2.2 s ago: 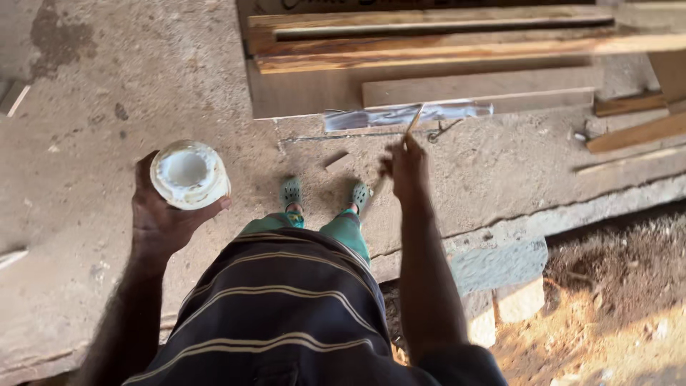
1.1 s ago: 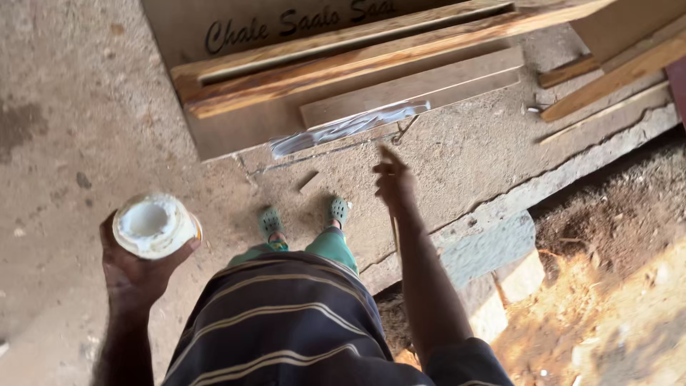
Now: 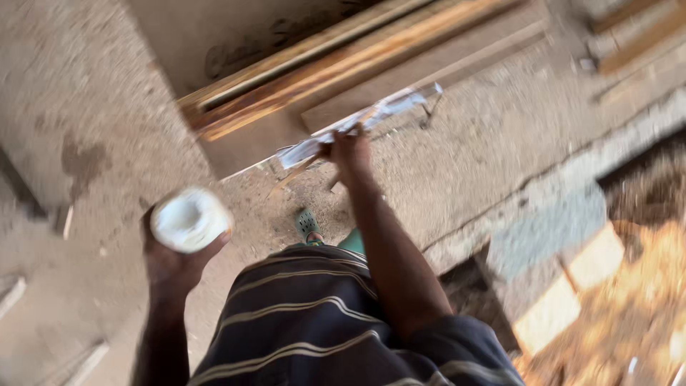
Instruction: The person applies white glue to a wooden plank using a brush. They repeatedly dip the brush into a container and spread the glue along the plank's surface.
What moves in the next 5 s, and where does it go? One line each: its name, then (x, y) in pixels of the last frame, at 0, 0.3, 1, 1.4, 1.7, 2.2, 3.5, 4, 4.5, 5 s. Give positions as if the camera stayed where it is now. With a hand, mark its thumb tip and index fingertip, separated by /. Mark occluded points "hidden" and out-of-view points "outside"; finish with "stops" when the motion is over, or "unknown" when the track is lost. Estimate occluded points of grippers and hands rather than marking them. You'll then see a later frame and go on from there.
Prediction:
white plastic glue jar: (190, 221) (240, 178) (226, 162) (218, 161) (208, 166) (213, 168) (252, 181) (259, 181) (279, 141) (315, 154)
long thin wooden glue stick: (330, 148) (389, 138) (340, 219) (341, 230) (337, 236) (320, 233) (389, 193) (407, 192) (506, 181) (532, 132)
left hand: (232, 228)/(179, 193) (277, 199)/(222, 159) (262, 176)/(187, 152) (254, 170)/(169, 156) (239, 166)/(163, 165) (254, 169)/(171, 172) (286, 187)/(212, 167) (295, 191)/(225, 167) (315, 158)/(256, 130) (349, 165)/(295, 153)
right hand: (348, 132)/(364, 123) (388, 144)/(376, 121) (333, 219)/(319, 195) (334, 231)/(327, 205) (329, 238)/(325, 215) (315, 237)/(303, 213) (358, 189)/(328, 170) (385, 193)/(375, 179) (498, 166)/(489, 152) (516, 118)/(515, 104)

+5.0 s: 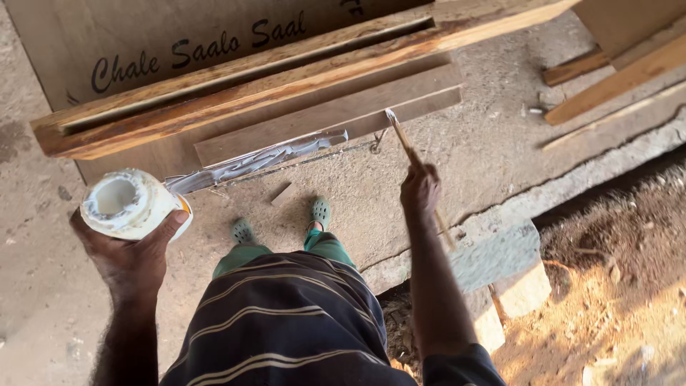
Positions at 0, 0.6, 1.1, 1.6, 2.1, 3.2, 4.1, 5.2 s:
white plastic glue jar: (134, 207) (147, 205) (149, 210) (139, 223) (138, 227) (117, 232) (37, 180) (208, 182)
long thin wooden glue stick: (423, 180) (405, 183) (383, 191) (378, 195) (358, 198) (415, 185) (278, 157) (321, 238)
left hand: (182, 218)/(104, 206) (197, 214)/(119, 200) (199, 216)/(119, 204) (190, 226)/(110, 218) (188, 230)/(108, 226) (168, 234)/(89, 227) (84, 197)/(17, 157) (223, 214)/(176, 151)
right hand: (410, 163)/(409, 150) (396, 175)/(399, 161) (368, 185)/(367, 171) (371, 187)/(369, 175) (349, 197)/(345, 185) (405, 178)/(406, 166) (278, 154)/(300, 146) (280, 226)/(282, 217)

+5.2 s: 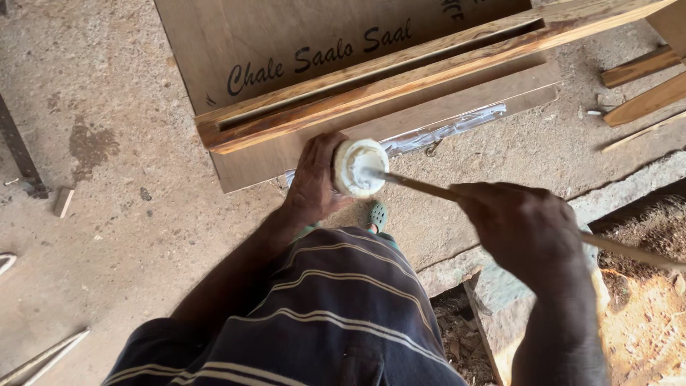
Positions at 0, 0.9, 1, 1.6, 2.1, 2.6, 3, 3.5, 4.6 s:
white plastic glue jar: (360, 168) (290, 160) (281, 162) (209, 180) (226, 172) (234, 171) (239, 170) (311, 179) (319, 203)
long thin wooden glue stick: (504, 210) (432, 171) (402, 173) (427, 159) (387, 172) (356, 161) (418, 168) (515, 166) (496, 182)
left hand: (365, 199)/(343, 139) (316, 185)/(282, 137) (306, 188)/(272, 142) (240, 201)/(192, 162) (253, 193)/(207, 149) (261, 194)/(217, 150) (267, 192)/(222, 150) (343, 192)/(291, 167) (354, 216)/(303, 193)
right hand: (460, 200)/(455, 194) (434, 164)/(432, 164) (406, 162)/(405, 160) (431, 146)/(436, 141) (395, 156)/(398, 152) (363, 151)/(372, 149) (426, 154)/(425, 150) (509, 159)/(519, 142) (497, 183)/(492, 160)

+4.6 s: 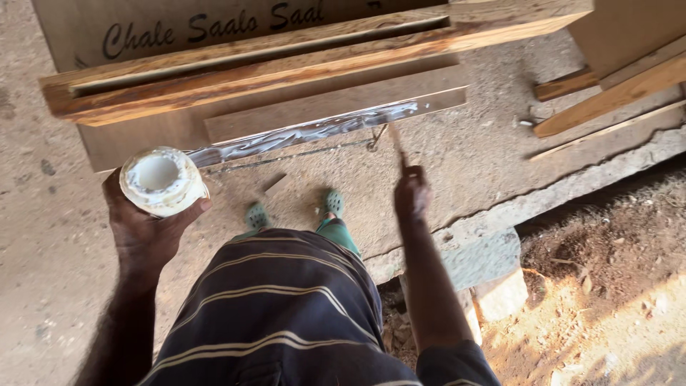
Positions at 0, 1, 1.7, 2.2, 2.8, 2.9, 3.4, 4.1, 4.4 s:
white plastic glue jar: (163, 182) (265, 182) (269, 173) (298, 169) (285, 173) (285, 173) (313, 163) (299, 155) (300, 155)
long thin wooden glue stick: (407, 177) (441, 173) (439, 182) (431, 175) (456, 166) (478, 159) (463, 158) (451, 189) (485, 156)
left hand: (209, 201)/(143, 169) (302, 200)/(242, 165) (303, 198)/(247, 152) (329, 193)/(281, 146) (320, 198)/(273, 153) (323, 195)/(272, 153) (330, 186)/(286, 138) (327, 180)/(281, 132) (335, 183)/(282, 132)
right hand: (409, 179)/(405, 155) (442, 161)/(436, 157) (436, 176)/(440, 164) (427, 167)/(426, 164) (454, 161)/(450, 155) (474, 156)/(474, 146) (428, 161)/(421, 151) (442, 187)/(431, 177) (486, 153)/(479, 147)

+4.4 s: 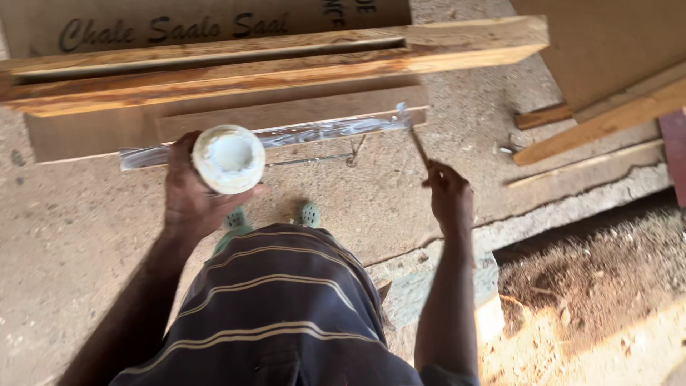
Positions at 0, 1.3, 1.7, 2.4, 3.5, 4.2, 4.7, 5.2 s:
white plastic glue jar: (228, 160) (217, 174) (207, 180) (211, 179) (185, 150) (151, 111) (115, 129) (113, 117)
long thin wooden glue stick: (436, 177) (426, 177) (415, 189) (406, 177) (291, 219) (396, 185) (384, 161) (304, 123)
left hand: (265, 191)/(210, 135) (252, 203)/(195, 148) (244, 204)/(186, 156) (245, 206)/(185, 154) (193, 180)/(156, 109) (184, 144)/(139, 79) (151, 157)/(92, 102) (147, 150)/(96, 88)
right hand: (436, 174)/(431, 167) (422, 178)/(423, 169) (420, 185)/(420, 175) (403, 173)/(408, 162) (259, 204)/(254, 190) (396, 181)/(405, 167) (389, 158)/(400, 145) (316, 119)/(334, 120)

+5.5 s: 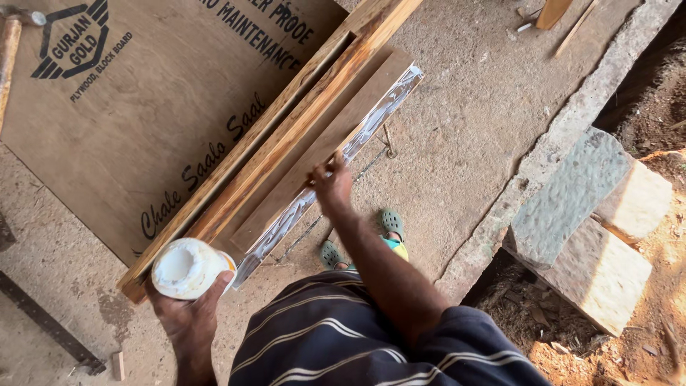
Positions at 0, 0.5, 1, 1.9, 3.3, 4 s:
white plastic glue jar: (192, 269) (189, 282) (202, 263) (199, 268) (237, 264) (270, 268)
long thin wooden glue stick: (319, 177) (383, 129) (358, 137) (387, 134) (448, 139) (431, 157)
left hand: (225, 271)/(172, 257) (221, 281)/(170, 275) (235, 265)/(185, 253) (233, 271)/(179, 263) (273, 262)/(219, 262) (308, 266)/(250, 262)
right hand: (321, 165)/(330, 158) (379, 121)/(395, 103) (370, 121)/(357, 126) (381, 131)/(392, 110) (452, 140)/(442, 116) (438, 155)/(416, 141)

